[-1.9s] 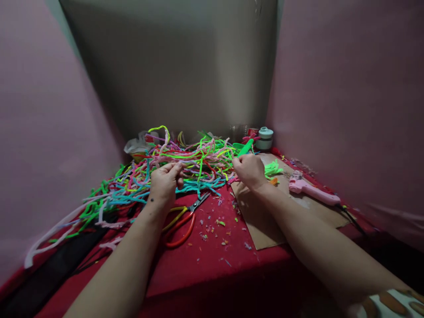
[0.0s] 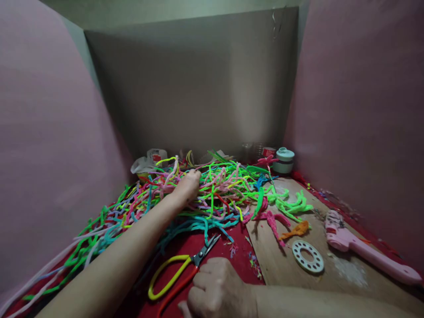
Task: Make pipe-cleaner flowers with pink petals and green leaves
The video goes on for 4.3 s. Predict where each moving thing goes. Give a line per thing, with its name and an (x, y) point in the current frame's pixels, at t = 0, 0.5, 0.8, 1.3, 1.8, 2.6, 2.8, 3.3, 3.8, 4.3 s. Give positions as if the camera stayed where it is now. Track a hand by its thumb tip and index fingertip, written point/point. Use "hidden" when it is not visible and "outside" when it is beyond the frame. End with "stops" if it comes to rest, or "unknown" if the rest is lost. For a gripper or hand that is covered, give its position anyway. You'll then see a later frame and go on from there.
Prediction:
pair of green pipe cleaners: hidden hidden hidden (195, 162) (185, 124) (228, 201) (230, 209) (226, 214) (227, 214) (230, 214)
left hand: (197, 186)/(201, 182) (199, 182)/(201, 184) (199, 181)/(201, 181) (194, 164)/(198, 162) (178, 129)/(181, 126) (236, 208)/(231, 206) (236, 216)/(232, 213) (225, 219)/(225, 218) (230, 224)/(227, 221) (242, 236)/(234, 233)
right hand: (183, 307)/(199, 311) (184, 305)/(201, 309) (182, 306)/(199, 309) (184, 305)/(198, 309) (181, 310)/(198, 311) (230, 211)/(225, 209) (234, 212)/(234, 220) (235, 207)/(231, 208) (235, 212)/(240, 215) (235, 216)/(239, 210)

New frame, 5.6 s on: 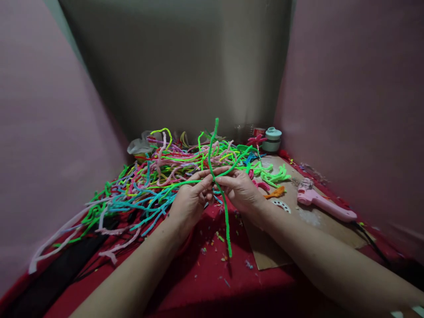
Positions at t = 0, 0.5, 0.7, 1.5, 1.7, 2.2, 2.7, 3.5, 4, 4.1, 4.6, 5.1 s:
pair of green pipe cleaners: (215, 178) (214, 179) (215, 179) (212, 178) (211, 179) (212, 179) (212, 177) (214, 182) (213, 182) (212, 182) (208, 186) (210, 183)
left hand: (213, 177)/(212, 174) (212, 178)/(212, 176) (213, 180)/(212, 176) (206, 178)/(206, 178) (208, 177)/(208, 176) (214, 179)/(210, 177) (213, 179)/(208, 177) (214, 187)/(214, 187) (211, 188)/(212, 184) (211, 185)/(212, 182) (212, 181)/(206, 192) (214, 183)/(205, 191)
right hand: (216, 181)/(217, 174) (216, 178)/(214, 174) (215, 177)/(216, 175) (215, 183)/(214, 179) (213, 185)/(213, 180) (211, 183)/(211, 184) (212, 180)/(213, 187) (214, 184)/(215, 188) (211, 187)/(212, 189) (210, 186)/(213, 189) (209, 188)/(214, 199) (207, 193)/(206, 203)

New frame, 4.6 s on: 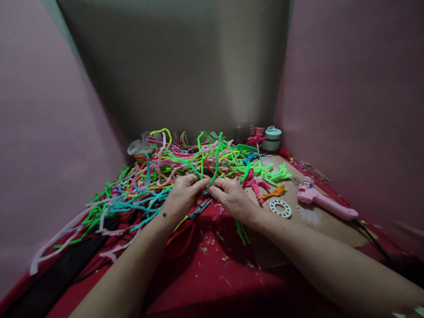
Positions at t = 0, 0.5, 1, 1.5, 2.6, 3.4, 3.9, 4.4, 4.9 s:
pair of green pipe cleaners: (209, 185) (210, 182) (206, 191) (207, 193) (178, 177) (178, 177) (204, 187) (208, 186) (210, 185)
left hand: (212, 180)/(206, 191) (214, 182)/(205, 191) (181, 162)/(178, 175) (171, 160)/(166, 167) (173, 164)/(172, 167) (178, 167)/(177, 168) (209, 181)/(205, 186) (209, 178)/(207, 190) (211, 182)/(207, 190)
right hand: (210, 188)/(214, 199) (207, 193)/(206, 202) (205, 193)/(205, 200) (205, 194)/(204, 203) (204, 211)/(200, 213) (205, 201)/(201, 210) (207, 192)/(205, 198) (208, 190)/(209, 197) (210, 189)/(209, 196)

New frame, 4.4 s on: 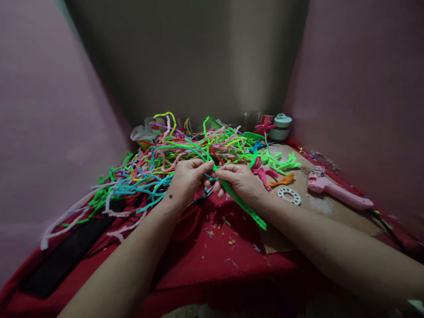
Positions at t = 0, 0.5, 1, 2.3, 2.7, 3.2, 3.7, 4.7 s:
pair of green pipe cleaners: (215, 170) (216, 168) (218, 167) (212, 180) (213, 172) (216, 172) (218, 163) (205, 173)
left hand: (216, 161)/(213, 175) (218, 165)/(213, 174) (216, 165)/(214, 166) (215, 179)/(210, 182) (207, 176)/(206, 168) (217, 174)/(209, 182) (220, 162)/(218, 167) (204, 162)/(196, 167)
right hand: (215, 174)/(216, 181) (217, 173)/(216, 179) (218, 169)/(220, 176) (217, 188)/(221, 195) (219, 171)/(224, 180) (221, 179)/(224, 190) (220, 164)/(223, 179) (210, 180)/(207, 195)

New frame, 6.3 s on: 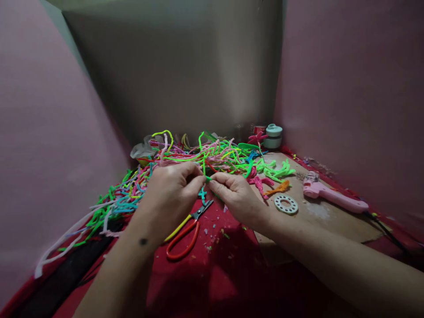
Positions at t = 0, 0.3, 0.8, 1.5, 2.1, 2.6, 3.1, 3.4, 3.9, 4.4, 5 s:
pair of green pipe cleaners: (209, 179) (221, 203) (224, 207) (222, 207) (210, 197) (211, 198) (211, 198) (211, 198) (221, 209) (221, 213) (219, 209)
left hand: (205, 178)/(204, 185) (207, 176)/(203, 178) (206, 179)/(203, 182) (206, 175)/(201, 187) (194, 166)/(197, 174) (196, 170)/(192, 173) (196, 169)/(191, 173) (196, 170)/(196, 172) (209, 178)/(204, 188) (210, 181)/(207, 190) (209, 179)/(200, 191)
right hand: (209, 183)/(213, 198) (207, 181)/(204, 192) (204, 191)/(205, 199) (206, 196)/(203, 204) (206, 200)/(204, 209) (206, 204)/(206, 212) (206, 203)/(205, 212) (206, 202)/(205, 211) (205, 193)/(204, 197) (206, 202)/(208, 208) (207, 201)/(205, 208)

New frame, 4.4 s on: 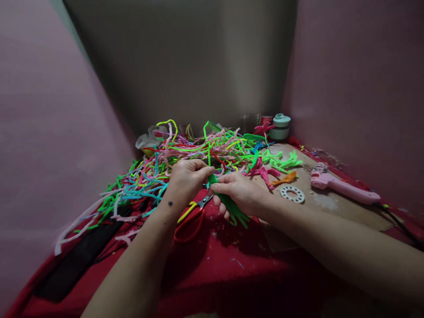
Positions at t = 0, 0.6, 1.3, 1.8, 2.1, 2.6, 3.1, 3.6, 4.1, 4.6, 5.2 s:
pair of green pipe cleaners: (227, 201) (225, 197) (223, 189) (220, 188) (221, 189) (214, 183) (217, 179) (219, 178) (216, 178) (210, 174) (212, 169)
left hand: (215, 169)/(212, 178) (215, 166)/(205, 178) (223, 171)/(213, 182) (219, 169)/(204, 179) (219, 170)/(206, 181) (211, 165)/(198, 174) (218, 175)/(205, 183) (220, 171)/(208, 181) (218, 170)/(208, 178) (212, 164)/(202, 171) (220, 174)/(208, 179)

